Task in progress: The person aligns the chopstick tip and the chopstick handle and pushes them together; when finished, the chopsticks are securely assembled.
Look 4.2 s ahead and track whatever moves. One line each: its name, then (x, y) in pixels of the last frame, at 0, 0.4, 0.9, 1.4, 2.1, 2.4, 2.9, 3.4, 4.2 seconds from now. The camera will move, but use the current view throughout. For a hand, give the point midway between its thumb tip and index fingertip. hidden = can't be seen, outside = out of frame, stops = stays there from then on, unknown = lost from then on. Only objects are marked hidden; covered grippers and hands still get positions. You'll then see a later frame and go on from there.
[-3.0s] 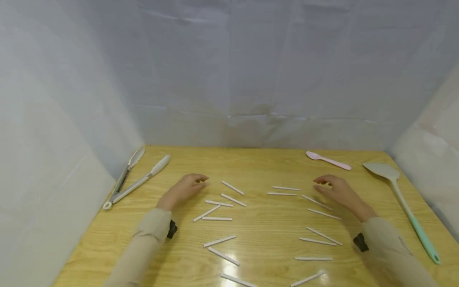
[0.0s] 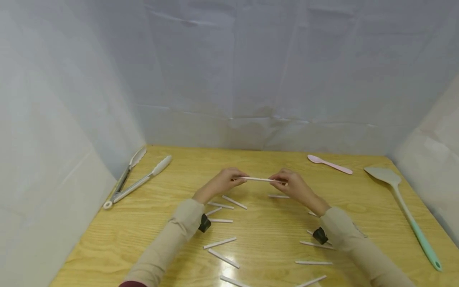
left hand: (241, 178) (243, 178) (245, 177) (245, 178) (235, 172) (235, 173) (230, 179) (230, 179) (229, 175)

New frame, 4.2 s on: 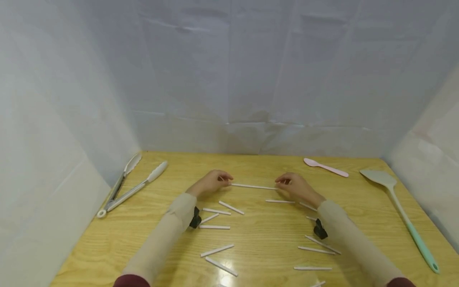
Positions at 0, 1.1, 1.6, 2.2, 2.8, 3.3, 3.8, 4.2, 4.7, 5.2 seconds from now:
white chopstick handle: (232, 208) (233, 208) (234, 205) (241, 193) (243, 192) (244, 192) (244, 192) (244, 192) (244, 189) (250, 187)
white chopstick tip: (280, 202) (280, 201) (279, 202) (272, 192) (271, 193) (272, 193) (272, 193) (272, 192) (273, 189) (273, 188)
left hand: (226, 180) (221, 201) (222, 201) (231, 191) (233, 190) (233, 191) (232, 191) (232, 190) (237, 187) (243, 187)
right hand: (269, 182) (272, 199) (273, 200) (266, 191) (265, 192) (266, 192) (267, 192) (267, 190) (266, 189) (264, 188)

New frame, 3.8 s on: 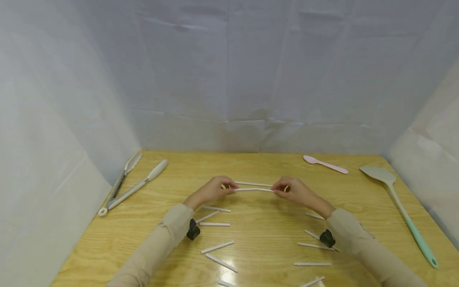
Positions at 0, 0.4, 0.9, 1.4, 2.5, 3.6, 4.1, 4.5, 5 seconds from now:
left hand: (231, 188) (231, 188) (236, 185) (242, 185) (240, 184) (232, 184) (229, 188) stops

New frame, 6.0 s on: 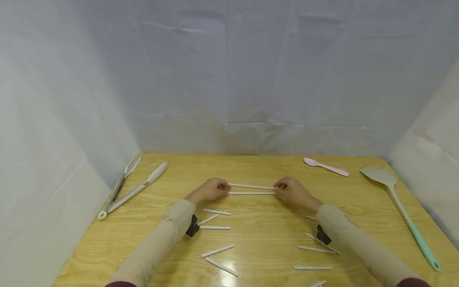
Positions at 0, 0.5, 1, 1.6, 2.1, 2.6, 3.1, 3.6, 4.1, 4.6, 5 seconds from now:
white chopstick handle: (217, 211) (217, 211) (217, 211) (218, 211) (218, 209) (237, 196) (246, 199) (245, 200) (245, 201) (248, 199) (249, 202)
white chopstick tip: hidden (315, 209) (315, 209) (313, 207) (313, 207) (288, 198) (276, 202) stops
left hand: (224, 189) (211, 191) (205, 204) (206, 208) (206, 206) (222, 195) (232, 197) (231, 199) (234, 201) (242, 199) (242, 201)
right hand: (267, 188) (287, 186) (303, 200) (304, 206) (304, 206) (281, 197) (269, 201) (270, 202) (269, 200) (265, 200) (264, 203)

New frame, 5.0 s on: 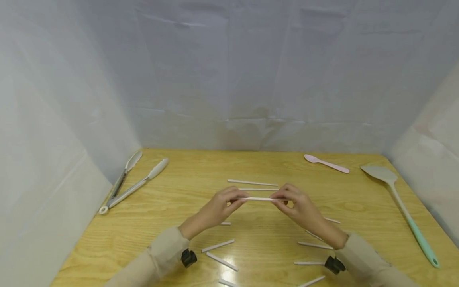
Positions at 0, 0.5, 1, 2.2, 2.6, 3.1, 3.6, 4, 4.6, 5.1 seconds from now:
white chopstick tip: (331, 220) (331, 220) (331, 220) (331, 220) (331, 220) (331, 220) (331, 220) (331, 220) (316, 214) (316, 213)
left hand: (241, 198) (240, 199) (235, 193) (229, 199) (228, 198) (228, 196) (228, 196) (219, 194) (204, 212) (205, 210)
right hand: (264, 199) (262, 201) (266, 195) (265, 200) (264, 199) (264, 197) (264, 197) (276, 191) (306, 210) (307, 212)

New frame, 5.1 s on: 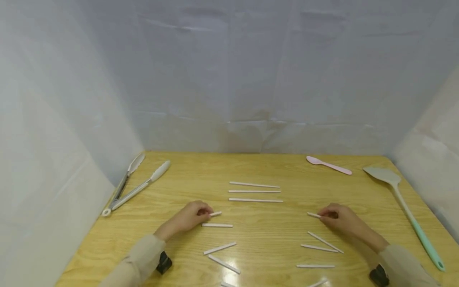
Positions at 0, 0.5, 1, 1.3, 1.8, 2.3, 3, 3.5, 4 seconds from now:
white chopstick handle: (211, 215) (235, 208) (242, 210) (243, 209) (243, 211) (243, 211) (248, 210) (248, 210) (244, 199)
white chopstick tip: (320, 216) (281, 209) (270, 210) (270, 210) (271, 210) (271, 211) (271, 210) (269, 210) (273, 201)
left hand: (207, 212) (230, 205) (238, 208) (238, 208) (238, 209) (241, 209) (242, 209) (243, 208) (235, 199)
right hand: (309, 214) (274, 207) (263, 209) (263, 209) (264, 209) (262, 209) (262, 210) (261, 209) (268, 201)

